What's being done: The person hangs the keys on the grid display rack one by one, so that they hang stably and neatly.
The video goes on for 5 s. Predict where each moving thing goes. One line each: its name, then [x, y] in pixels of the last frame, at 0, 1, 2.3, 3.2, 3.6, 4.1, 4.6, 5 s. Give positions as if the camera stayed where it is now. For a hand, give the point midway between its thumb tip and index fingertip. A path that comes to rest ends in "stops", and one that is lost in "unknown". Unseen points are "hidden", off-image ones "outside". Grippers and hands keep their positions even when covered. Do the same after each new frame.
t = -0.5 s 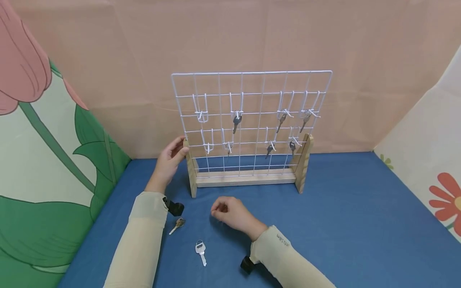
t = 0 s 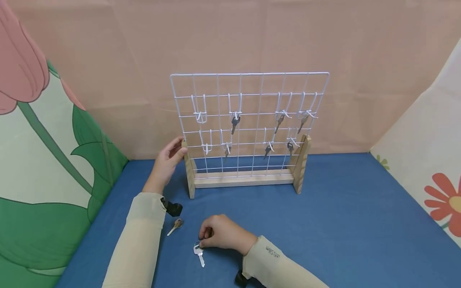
broad-headed silver key: [199, 254] [200, 253] [198, 252] [216, 194] [210, 152] [198, 136] [196, 132] [201, 125]
right hand: [197, 242] [195, 244] [194, 242] [212, 188] [211, 146] [199, 128] [196, 124] [199, 148]

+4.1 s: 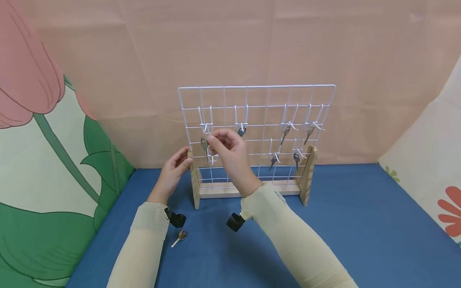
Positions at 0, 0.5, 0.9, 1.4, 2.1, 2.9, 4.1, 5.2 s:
broad-headed silver key: [205, 146] [202, 142] [207, 135] stops
brass-toned key: [180, 238] [180, 238] [180, 238] [180, 238] [177, 237] [179, 234] [197, 210] [208, 173]
right hand: [205, 138] [203, 133] [206, 157] [193, 239] [181, 237] [181, 233] [195, 208] [208, 164]

